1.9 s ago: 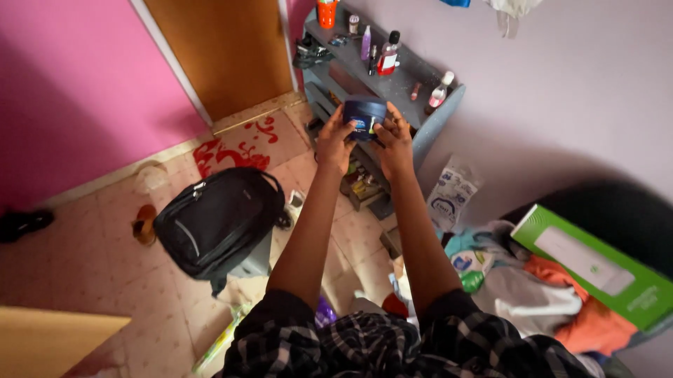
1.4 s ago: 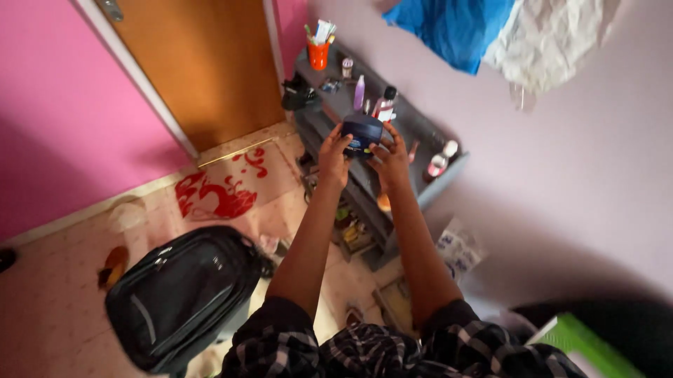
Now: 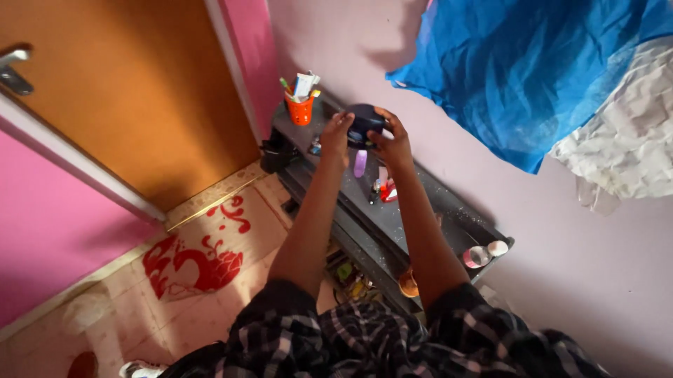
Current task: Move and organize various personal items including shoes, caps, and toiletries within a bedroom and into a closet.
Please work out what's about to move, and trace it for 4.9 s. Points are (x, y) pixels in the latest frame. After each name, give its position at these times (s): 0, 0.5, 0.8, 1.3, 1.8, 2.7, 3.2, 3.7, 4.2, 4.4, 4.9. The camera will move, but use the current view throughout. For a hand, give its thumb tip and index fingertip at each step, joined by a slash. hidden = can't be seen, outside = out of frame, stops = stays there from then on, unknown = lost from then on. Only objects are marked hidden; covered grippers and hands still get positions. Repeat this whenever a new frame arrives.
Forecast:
dark blue cream jar: (364, 125) (355, 105) (354, 105) (353, 122) (356, 125) (364, 95) stops
left hand: (351, 118)/(351, 112) (349, 98)/(346, 93) (348, 105)/(343, 99) (350, 126)/(349, 120) (355, 130)/(353, 123) (403, 64)/(407, 54) (578, 163)/(591, 156) outside outside outside outside
right hand: (369, 136)/(377, 109) (357, 115)/(362, 92) (354, 114)/(359, 93) (359, 129)/(356, 119) (365, 130)/(359, 124) (404, 82)/(409, 63) (597, 203)/(642, 192) outside outside outside outside

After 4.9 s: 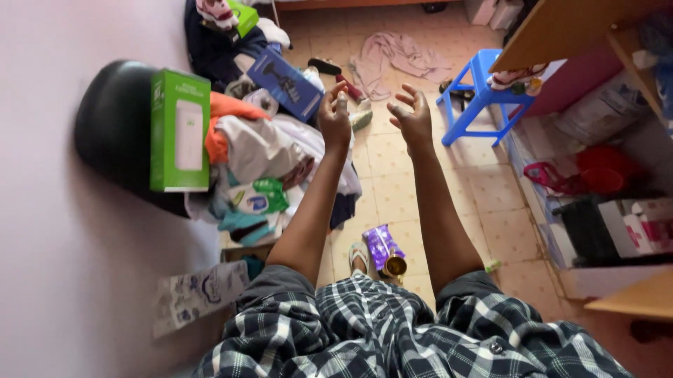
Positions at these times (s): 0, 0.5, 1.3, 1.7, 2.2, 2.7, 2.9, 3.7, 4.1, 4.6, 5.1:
green and white wipes pack: (259, 197) (259, 197) (261, 190) (266, 180) (240, 135) (165, 206) (128, 283) outside outside outside outside
left hand: (341, 94)/(344, 84) (270, 109)/(271, 101) (237, 189)/(232, 187) (245, 178)/(237, 186) (229, 144)/(215, 146) (128, 219)/(141, 220) (84, 312)/(110, 300) outside outside outside outside
right hand: (389, 105)/(403, 86) (316, 107)/(322, 88) (268, 193)/(269, 163) (274, 173)/(280, 154) (252, 116)/(257, 106) (183, 168)/(182, 162) (135, 228)/(139, 222) outside outside outside outside

